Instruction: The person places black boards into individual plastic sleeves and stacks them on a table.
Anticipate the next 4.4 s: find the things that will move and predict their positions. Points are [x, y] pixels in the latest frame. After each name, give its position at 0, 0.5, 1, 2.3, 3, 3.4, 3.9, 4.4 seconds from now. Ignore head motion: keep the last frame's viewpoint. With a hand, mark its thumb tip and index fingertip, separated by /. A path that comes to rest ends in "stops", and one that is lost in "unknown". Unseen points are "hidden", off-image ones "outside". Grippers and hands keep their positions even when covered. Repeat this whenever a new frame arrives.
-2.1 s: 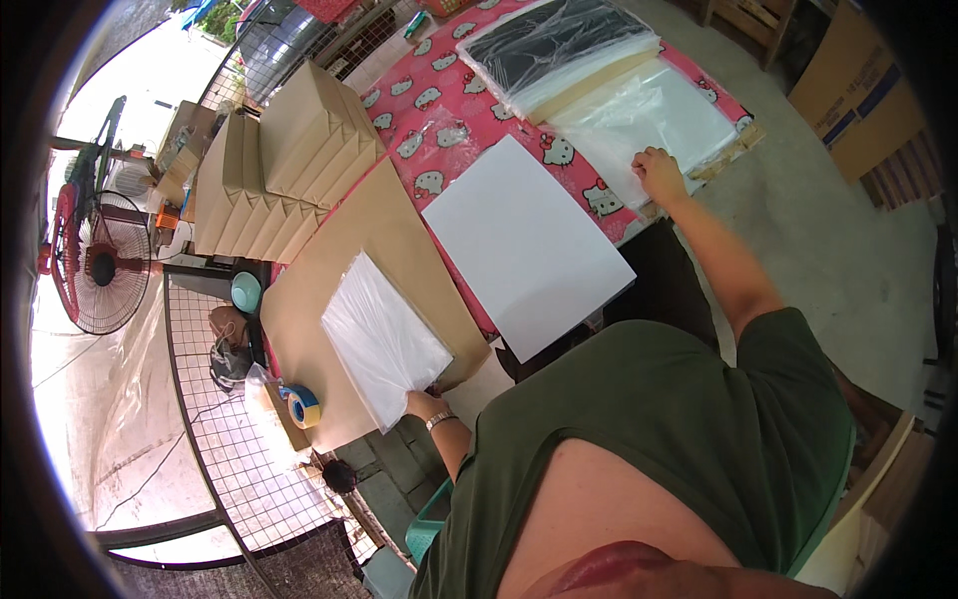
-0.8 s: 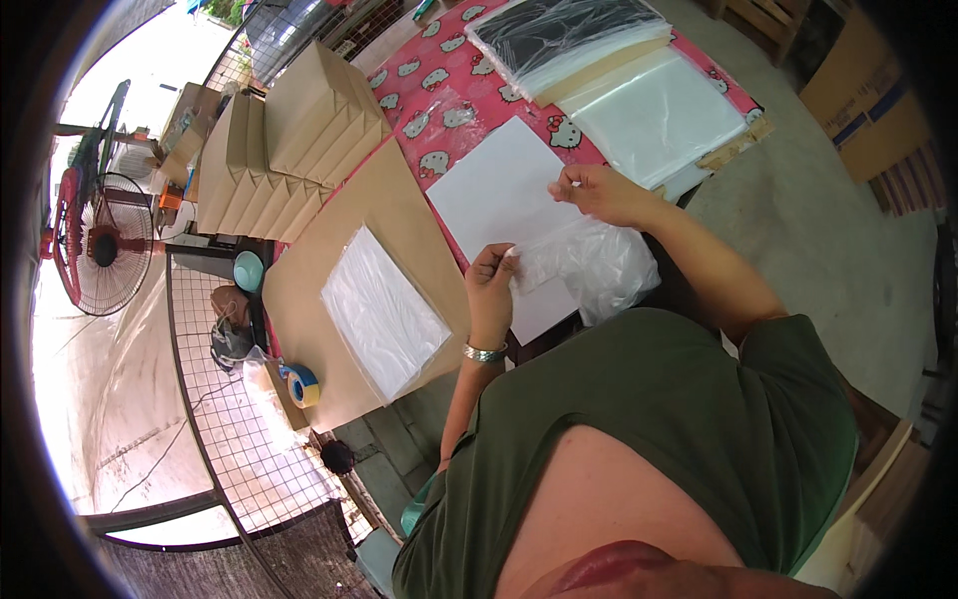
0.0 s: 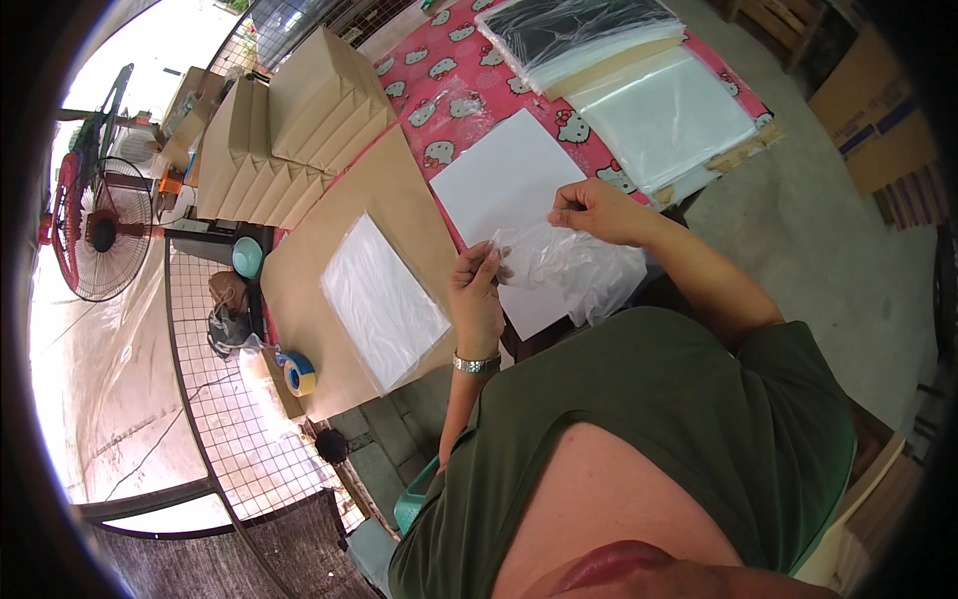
clear plastic sleeve: [573, 267] [574, 273] [556, 284] [525, 274] [501, 190] [491, 165] [449, 133] [484, 230]
black board with white back: [516, 202] [516, 202] [516, 202] [516, 202] [516, 202] [527, 192] [496, 173] [477, 227]
left hand: [491, 253]/[489, 239] [491, 275]/[499, 272] [456, 288]/[464, 277] [424, 287]/[448, 278] [429, 227]/[438, 224] [435, 188]/[442, 190] [385, 196]/[392, 197] [307, 284]/[304, 286]
right hand: [550, 221]/[565, 224] [546, 232]/[547, 240] [553, 255]/[554, 263] [593, 247]/[585, 246] [542, 144]/[529, 134] [529, 117]/[533, 113] [493, 73]/[500, 76] [609, 115]/[540, 53]

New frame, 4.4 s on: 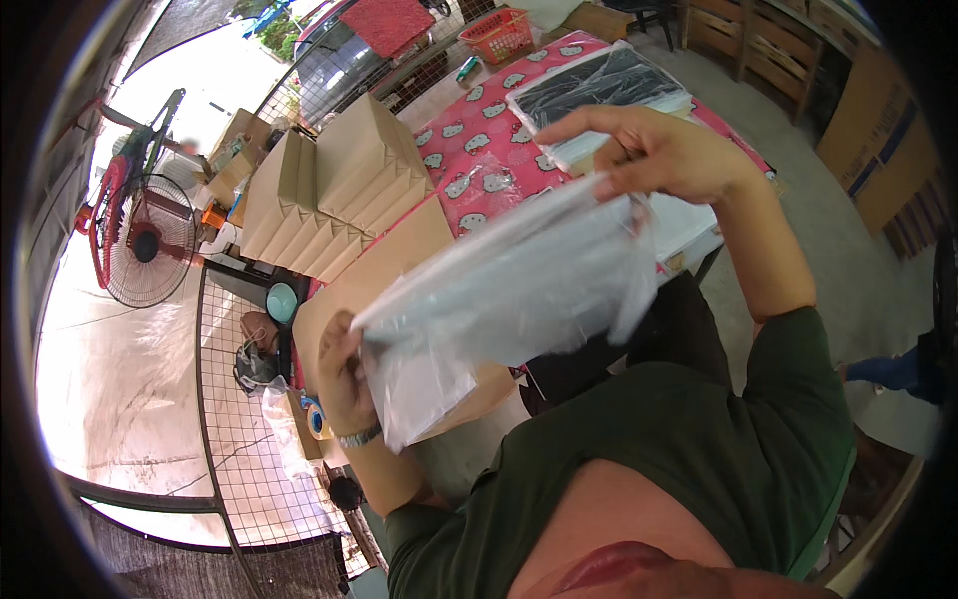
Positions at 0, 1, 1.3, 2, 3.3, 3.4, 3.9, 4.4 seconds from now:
clear plastic sleeve: [509, 292] [566, 370] [571, 367] [602, 436] [504, 246] [523, 265] [559, 307] [555, 303]
black board with white back: [501, 277] [565, 308] [563, 313] [575, 334] [501, 247] [518, 264] [554, 305] [551, 301]
plastic-sleeved black board with white back: [419, 386] [419, 386] [419, 386] [419, 386] [419, 386] [419, 386] [419, 386] [416, 360]
left hand: [356, 328]/[353, 331] [442, 375]/[445, 376] [478, 361]/[482, 362] [506, 367]/[509, 359] [528, 352]/[518, 336] [538, 371]/[531, 355] [462, 412]/[462, 409] [414, 436]/[416, 439]
right hand: [602, 198]/[551, 150] [638, 286]/[599, 264] [637, 284]/[609, 270] [637, 288]/[626, 279] [612, 312]/[608, 303] [622, 328]/[617, 317] [637, 347]/[639, 343] [632, 343]/[634, 340]

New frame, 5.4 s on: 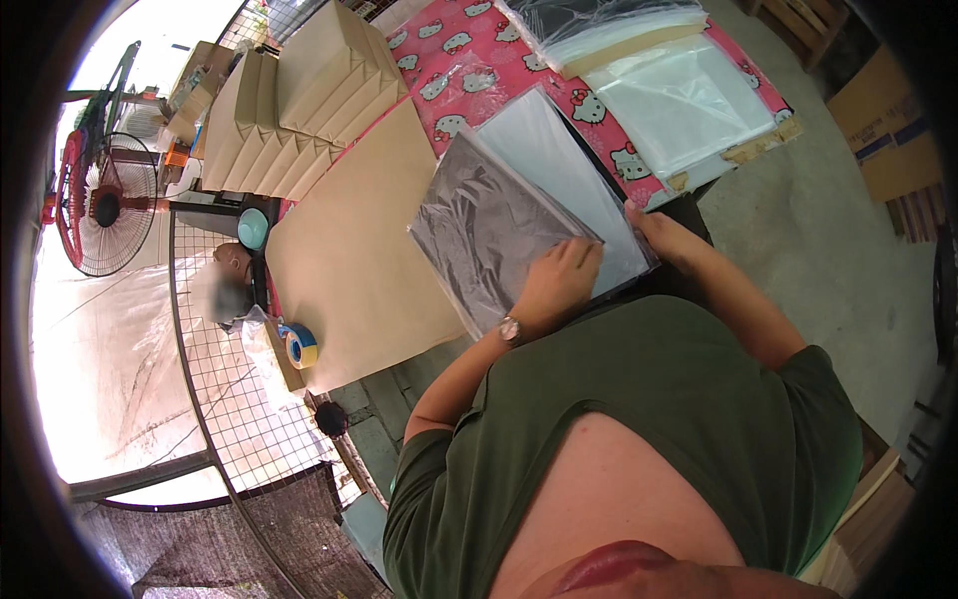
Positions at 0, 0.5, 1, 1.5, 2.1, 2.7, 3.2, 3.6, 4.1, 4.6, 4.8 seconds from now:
clear plastic sleeve: [561, 165] [526, 119] [479, 129] [491, 135] [471, 129] [472, 211] [504, 201] [506, 201] [508, 194] [518, 200] [513, 192]
black board with white back: [561, 165] [526, 119] [480, 129] [491, 135] [471, 129] [472, 211] [504, 201] [505, 201] [507, 194] [517, 200] [512, 192]
plastic-sleeved black board with white back: [494, 232] [522, 211] [480, 160] [491, 143] [471, 134] [475, 218] [507, 206] [510, 206] [511, 198] [521, 204] [514, 191]
left hand: [593, 267]/[595, 255] [646, 299]/[645, 290] [395, 214]/[381, 204] [398, 223]/[364, 188] [474, 226]/[455, 212] [388, 242]/[357, 227] [388, 274]/[372, 250] [404, 270]/[382, 250] [406, 263]/[386, 246] [412, 275]/[392, 242] [403, 261]/[381, 244]
right hand: [628, 204]/[616, 230] [572, 210]/[584, 189] [581, 172]/[576, 143] [628, 116]/[610, 68] [570, 183]/[569, 160] [535, 176]/[528, 163] [668, 143]/[638, 82] [622, 163]/[606, 138] [664, 65]/[651, 49] [631, 142]/[609, 98] [637, 133]/[624, 113]

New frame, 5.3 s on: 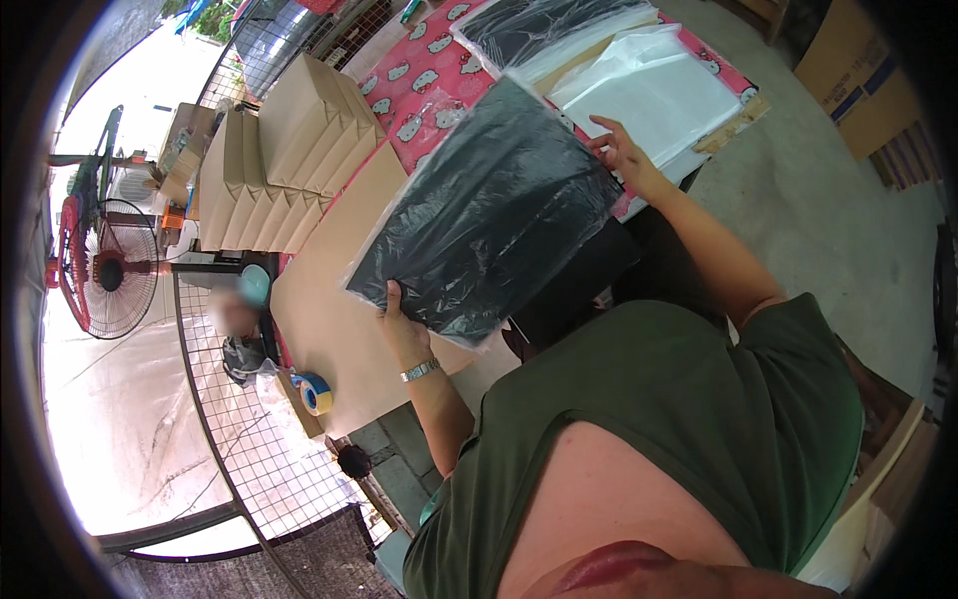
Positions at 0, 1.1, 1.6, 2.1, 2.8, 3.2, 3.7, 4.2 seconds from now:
clear plastic sleeve: [482, 213] [472, 233] [451, 133] [501, 2] [543, 19] stops
black board with white back: [482, 213] [472, 233] [451, 133] [501, 2] [543, 20] hidden hidden hidden
plastic-sleeved black board with white back: [482, 213] [472, 233] [451, 133] [501, 2] [543, 19] stops
left hand: [393, 283]/[391, 276] [395, 302]/[408, 291] [386, 229]/[404, 208] [438, 264]/[430, 264] [438, 268]/[430, 269] [439, 267]/[430, 266] [436, 265]/[429, 266] [440, 279]/[432, 274]
right hand: [597, 157]/[591, 124] [576, 160]/[582, 145] [505, 154]/[496, 133] [520, 10]/[527, 9] [542, 26]/[548, 27] [543, 28]/[548, 31] [651, 163]/[642, 153] [533, 99]/[520, 82]

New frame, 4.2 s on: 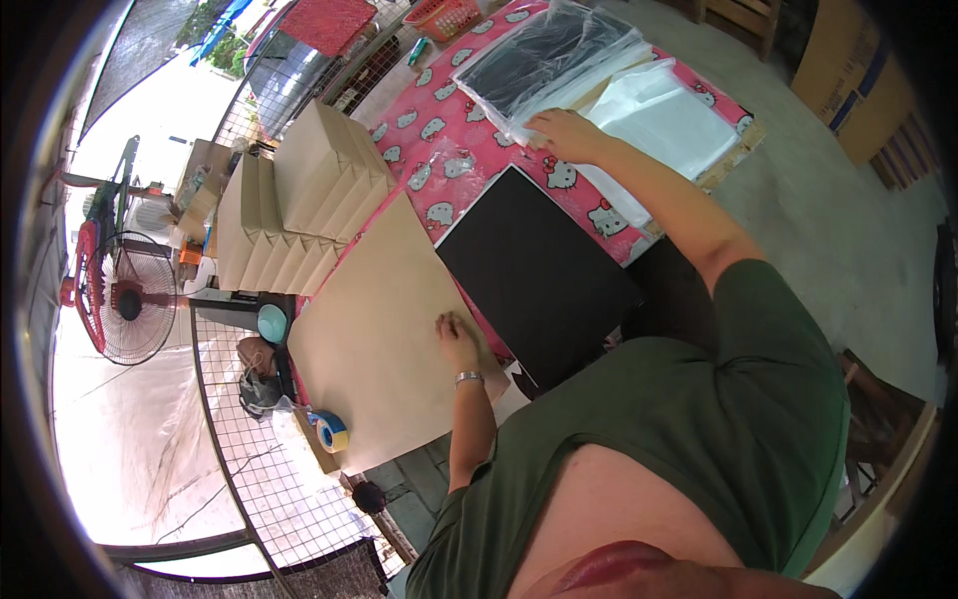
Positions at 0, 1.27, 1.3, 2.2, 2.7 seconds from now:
right hand: [541, 145]/[528, 127] [642, 185]/[643, 183] [641, 182]/[642, 180] [594, 64]/[602, 49] [642, 207]/[643, 194]

